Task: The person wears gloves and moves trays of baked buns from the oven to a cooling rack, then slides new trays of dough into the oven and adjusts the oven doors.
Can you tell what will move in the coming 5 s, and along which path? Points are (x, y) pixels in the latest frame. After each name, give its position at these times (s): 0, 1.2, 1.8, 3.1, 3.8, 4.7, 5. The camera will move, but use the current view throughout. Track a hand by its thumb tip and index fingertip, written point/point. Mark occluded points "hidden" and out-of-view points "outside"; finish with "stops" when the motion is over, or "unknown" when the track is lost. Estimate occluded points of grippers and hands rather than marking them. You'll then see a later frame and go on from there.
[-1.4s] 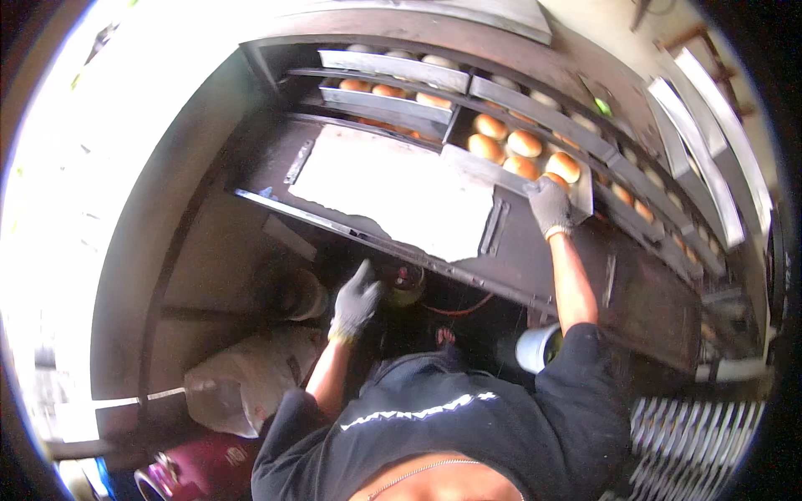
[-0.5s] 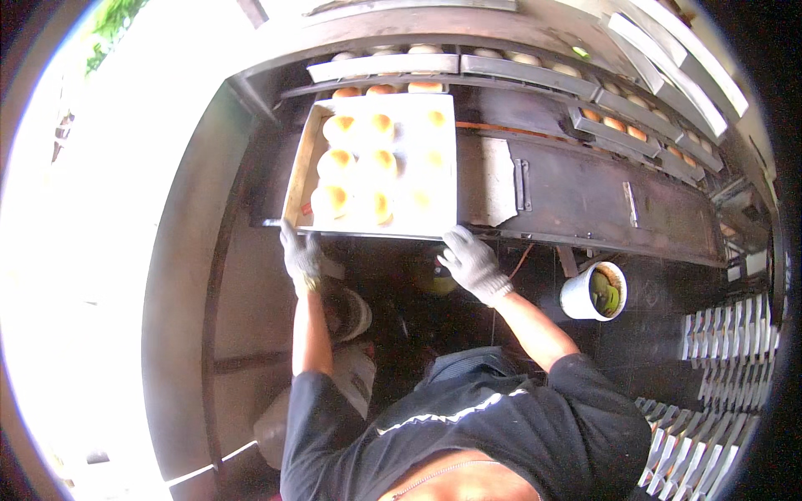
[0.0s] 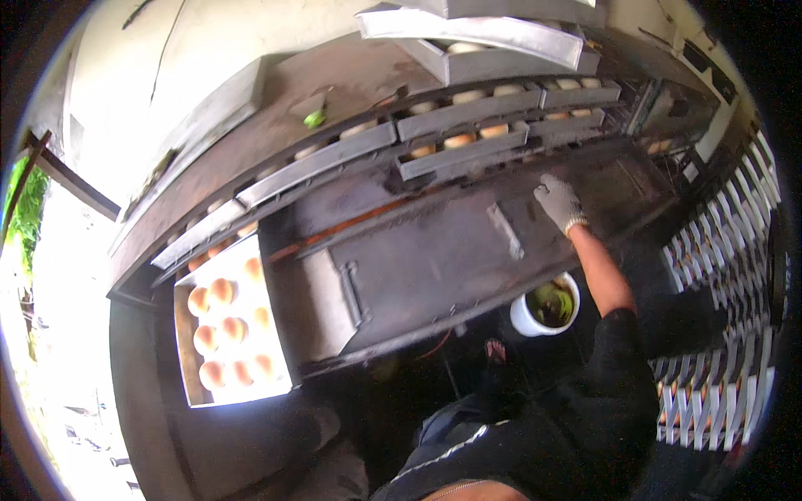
metal tray of baked buns: (232, 328) (232, 328) (232, 328) (232, 328) (236, 338) (653, 212) (651, 185)
metal tray of baked buns: (566, 121) (566, 121) (605, 172) (338, 207) (332, 204) stops
left hand: (380, 418)/(367, 412) (457, 427)/(455, 419) (641, 255)/(627, 250) (331, 435)/(303, 433) (397, 462)/(378, 468) (570, 331)/(544, 312) (596, 210)/(571, 190)
right hand: (539, 190)/(543, 179) (577, 294)/(584, 286) (637, 341)/(640, 337) (326, 220)/(341, 209) (292, 334)/(279, 315) (635, 269)/(634, 258) (669, 235)/(667, 216)

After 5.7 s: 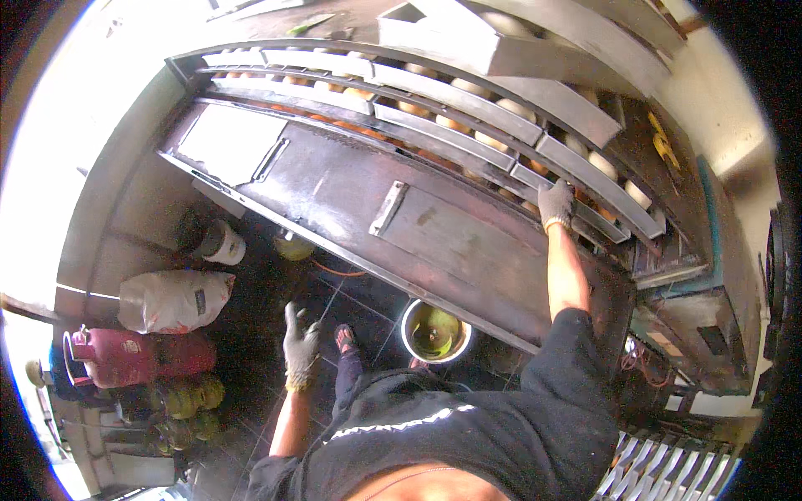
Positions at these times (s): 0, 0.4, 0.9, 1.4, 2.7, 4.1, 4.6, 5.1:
metal tray of baked buns: (449, 132) (442, 128) (389, 171) (530, 277) (556, 270) stops
metal tray of baked buns: (241, 83) (241, 83) (241, 83) (241, 83) (243, 80) (250, 171) (391, 190) (444, 137)
left hand: (317, 326)/(290, 301) (297, 276)/(285, 253) (285, 191)/(296, 195) (457, 270)/(447, 260) (189, 289)/(189, 287) (217, 171)/(225, 174) (331, 168)/(347, 159) (245, 211)/(249, 192)
right hand: (538, 183)/(555, 175) (462, 142)/(479, 144) (386, 256)/(407, 257) (514, 361)/(536, 363) (258, 95)/(266, 82) (236, 238)/(245, 230) (356, 267)/(377, 270) (441, 135)/(465, 139)

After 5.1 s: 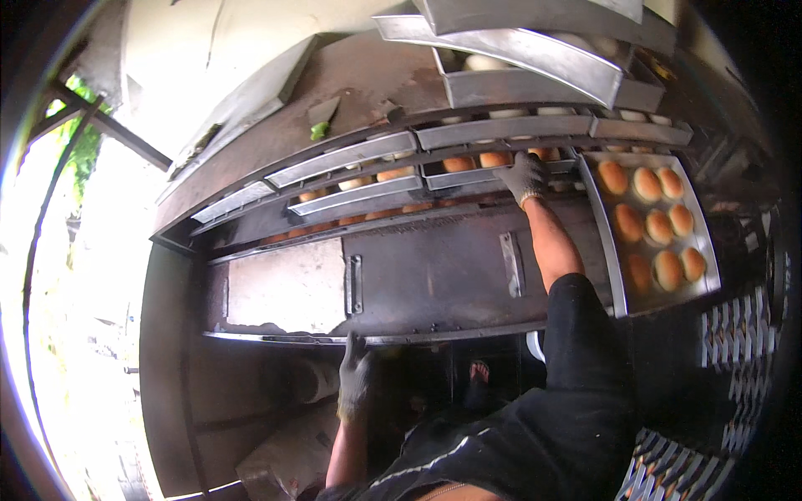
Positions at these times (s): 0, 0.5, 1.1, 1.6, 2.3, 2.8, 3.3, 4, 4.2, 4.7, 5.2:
metal tray of baked buns: (652, 228) (652, 228) (675, 251) (636, 252) (478, 301) (275, 314) (239, 268) (254, 224) (262, 216) stops
left hand: (372, 353)/(359, 331) (395, 387)/(388, 367) (670, 347)/(671, 310) (637, 318)/(629, 315) (372, 308)/(370, 303) (229, 319)/(223, 308) (216, 335)/(212, 322) (271, 441)/(271, 443) (274, 420)/(275, 416) (345, 398)/(343, 394) (380, 328)/(386, 337)
right hand: (499, 169)/(517, 160) (518, 335)/(529, 307) (616, 452)/(622, 448) (680, 350)/(696, 331) (567, 360)/(575, 339) (317, 360)/(321, 344) (255, 303)/(266, 296) (267, 226)/(272, 216) (274, 254)/(280, 248) (442, 378)/(444, 379) (554, 311)/(535, 320)

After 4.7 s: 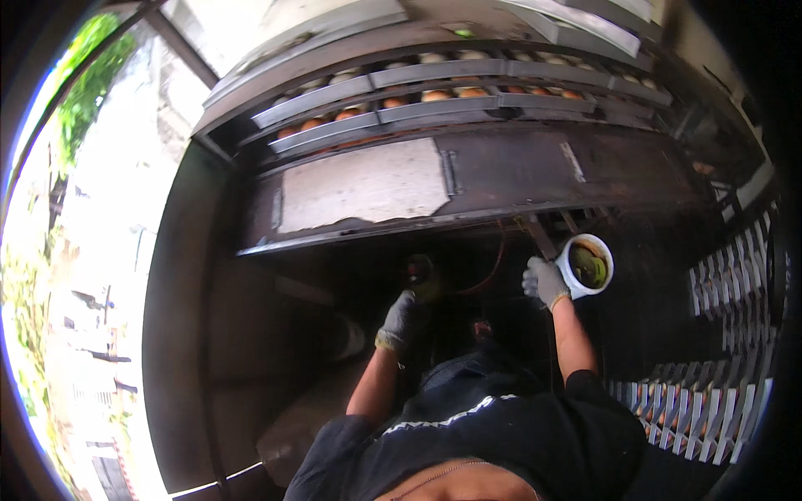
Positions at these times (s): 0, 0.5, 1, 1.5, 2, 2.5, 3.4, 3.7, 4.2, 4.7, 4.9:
large brown oven door with handle: (508, 169) (514, 165) (496, 97) (493, 94) stops
narrow green oven door: hidden hidden (498, 165) (498, 165) (498, 165) (501, 162) (503, 205) stops
metal tray of pale buns: hidden hidden hidden hidden hidden hidden hidden (346, 176) (346, 176) (347, 190) (331, 202)
left hand: (426, 307)/(423, 303) (489, 200)/(492, 211) (507, 83)/(476, 59) (508, 80)/(485, 55) (489, 36)/(484, 33) (480, 155)/(463, 144) (455, 219)/(464, 218) (463, 243)/(466, 240) (347, 339)/(349, 343) (317, 355)/(316, 356) (327, 271)/(336, 272)
right hand: (532, 260)/(529, 266) (606, 197)/(592, 209) (571, 82)/(563, 71) (522, 56)/(518, 40) (531, 52)/(530, 39) (561, 156)/(558, 159) (578, 258)/(581, 262) (608, 340)/(615, 347) (440, 243)/(445, 243) (359, 193)/(365, 194) (344, 241)/(348, 240)

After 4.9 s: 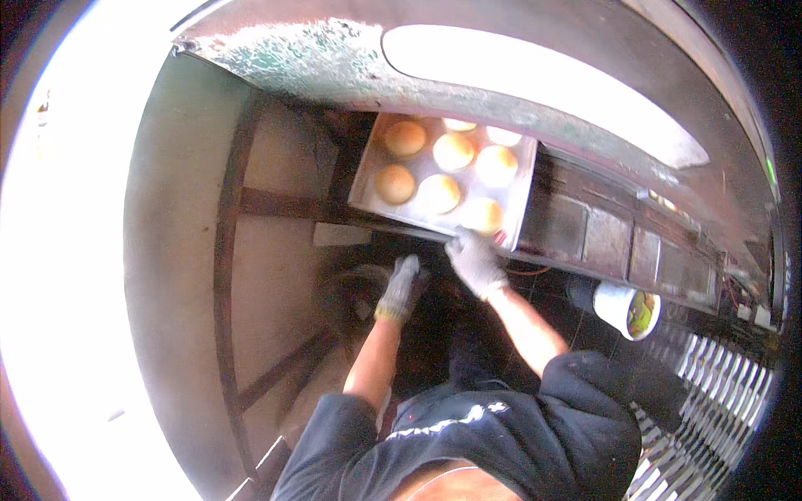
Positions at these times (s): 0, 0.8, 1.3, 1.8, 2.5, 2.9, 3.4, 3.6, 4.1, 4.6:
metal tray of pale buns: (449, 169) (457, 172) (455, 135) (480, 126) stops
metal tray of pale buns: (587, 160) (587, 160) (587, 160) (587, 160) (587, 160) (588, 192) (586, 295) (601, 277) (598, 186) (599, 176)
left hand: (412, 264)/(420, 262) (370, 235)/(376, 228) (376, 395)/(373, 392) (399, 353)/(388, 338) (447, 411)/(440, 405) (526, 297)/(524, 282) (525, 316)/(527, 317) (538, 292)/(536, 278) (463, 349)/(459, 335) (472, 362)/(459, 351)
right hand: (455, 241)/(457, 236) (483, 225)/(477, 215) (459, 160)/(465, 156) (463, 288)/(464, 275) (607, 226)/(608, 213) (595, 234)/(593, 230) (617, 323)/(612, 312) (606, 322)/(599, 307) (587, 195)/(583, 192) (565, 198)/(566, 189)

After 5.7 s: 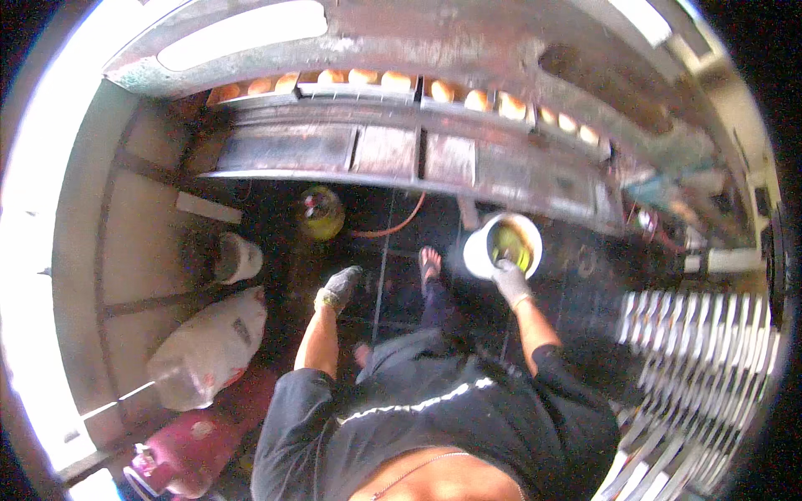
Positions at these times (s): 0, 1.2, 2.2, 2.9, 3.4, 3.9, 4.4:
narrow green oven door: (421, 155) (442, 111) (450, 123) stops
left hand: (365, 271)/(363, 268) (394, 90)/(400, 84) (434, 280)/(438, 284) (490, 388)/(482, 386) (575, 429)/(567, 426) (562, 444)/(568, 435) (571, 454)/(573, 449)
right hand: (495, 274)/(496, 273) (485, 134)/(485, 134) (433, 444)/(443, 438) outside outside (548, 487)/(548, 483) outside

